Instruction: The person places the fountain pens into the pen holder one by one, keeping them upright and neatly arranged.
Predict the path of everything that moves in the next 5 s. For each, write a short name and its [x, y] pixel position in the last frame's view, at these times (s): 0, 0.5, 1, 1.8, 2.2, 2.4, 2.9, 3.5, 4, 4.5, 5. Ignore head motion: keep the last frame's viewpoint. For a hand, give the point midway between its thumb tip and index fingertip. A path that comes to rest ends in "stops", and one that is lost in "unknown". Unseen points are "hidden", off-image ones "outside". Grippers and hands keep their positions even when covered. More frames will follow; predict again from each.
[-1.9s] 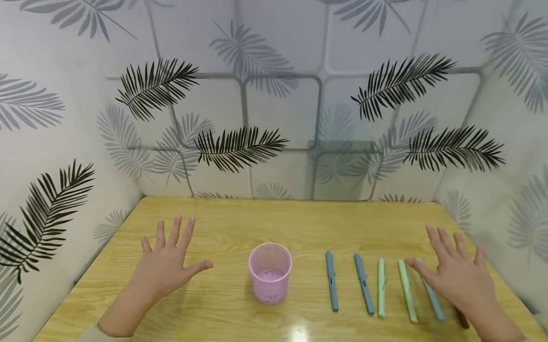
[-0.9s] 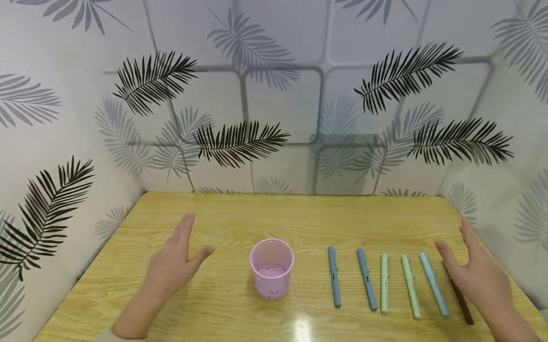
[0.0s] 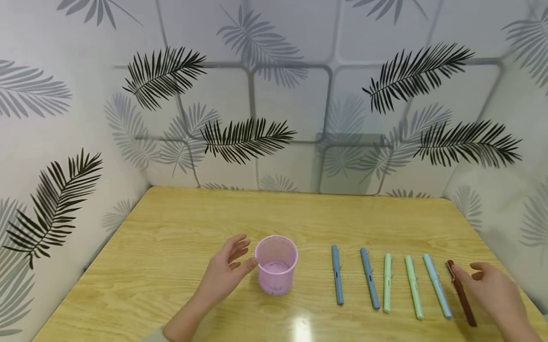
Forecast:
dark red fountain pen: [461, 293] [460, 293] [466, 292] [467, 287] [458, 278] [454, 273] [437, 264] [416, 251] [400, 244] [391, 235] [374, 225]
left hand: [256, 241] [268, 249] [273, 251] stops
right hand: [450, 259] [445, 274] [446, 280] [447, 274] [441, 263] [437, 259] [421, 251] [400, 242] [388, 237] [380, 230] [365, 222]

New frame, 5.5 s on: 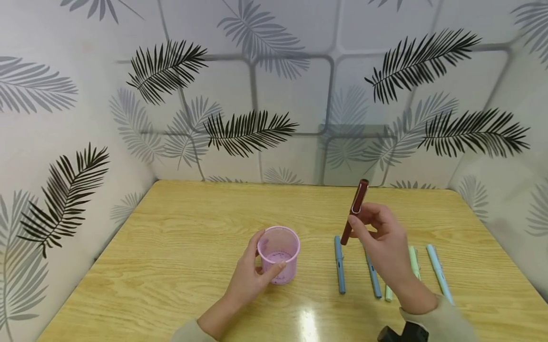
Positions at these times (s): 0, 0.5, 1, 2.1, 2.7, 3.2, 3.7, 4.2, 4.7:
dark red fountain pen: [354, 213] [329, 214] [310, 214] [297, 230] [296, 235] [279, 243] stops
right hand: [347, 211] [324, 213] [308, 212] [297, 225] [297, 230] [299, 230] [309, 229] [319, 228] [331, 231]

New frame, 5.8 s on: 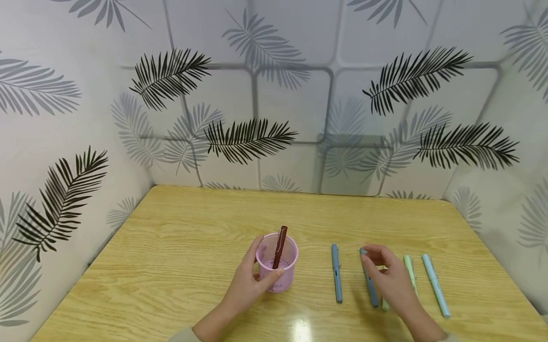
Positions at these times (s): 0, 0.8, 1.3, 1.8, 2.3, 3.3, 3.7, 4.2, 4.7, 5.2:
light blue fountain pen: [436, 285] [436, 285] [436, 285] [436, 285] [438, 278] [436, 282] [437, 281] [429, 270] [419, 262] [406, 256]
right hand: [356, 245] [380, 247] [402, 249] [414, 255] [418, 259] [422, 269] [425, 265] [414, 254] [401, 246] [390, 241]

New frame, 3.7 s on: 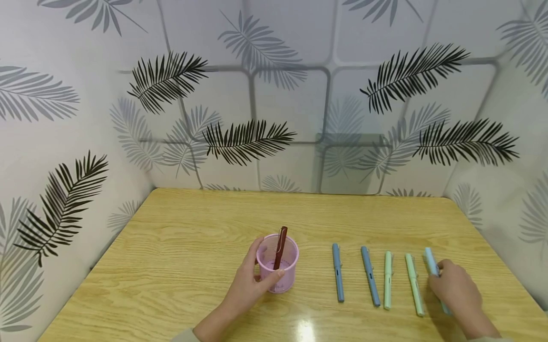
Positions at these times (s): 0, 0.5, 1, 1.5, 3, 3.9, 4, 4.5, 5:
light blue fountain pen: [437, 279] [427, 269] [415, 260] [401, 254] [341, 238] [309, 232] [305, 233] [299, 237] [297, 242]
right hand: [426, 264] [415, 253] [401, 245] [390, 240] [336, 230] [307, 227] [305, 226] [297, 231] [296, 237]

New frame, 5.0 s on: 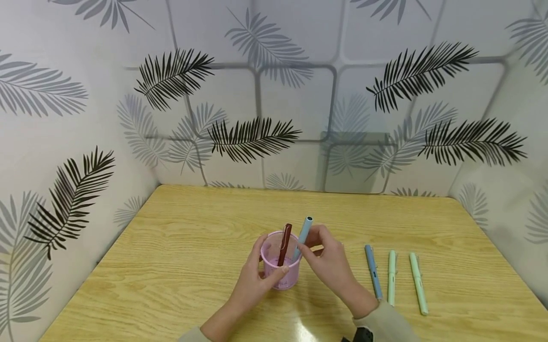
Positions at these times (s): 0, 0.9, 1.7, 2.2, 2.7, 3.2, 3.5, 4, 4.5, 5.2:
light blue fountain pen: [301, 239] [272, 256] stops
pale green fountain pen: [419, 283] [419, 283] [419, 283] [419, 283] [419, 283] [419, 283] [419, 283] [420, 279] [423, 279] [426, 273]
right hand: [300, 234] [306, 242] [331, 245] [354, 244] [383, 242] [403, 247] [407, 254] [407, 260] [408, 263] [409, 254]

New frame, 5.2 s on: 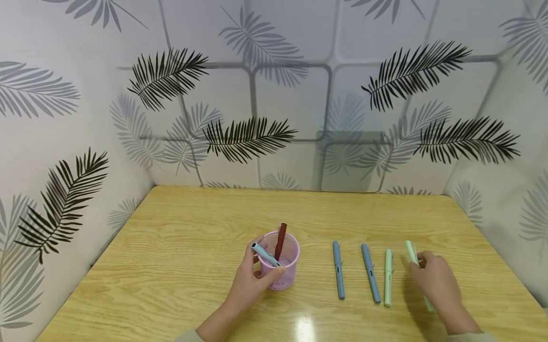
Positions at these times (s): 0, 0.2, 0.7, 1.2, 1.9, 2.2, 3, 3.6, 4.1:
pale green fountain pen: [419, 276] [416, 270] [406, 260] [388, 249] [354, 238] [344, 234] [316, 232] [301, 235] [300, 242]
right hand: [405, 253] [401, 247] [391, 237] [376, 231] [347, 225] [338, 224] [314, 222] [300, 226] [300, 233]

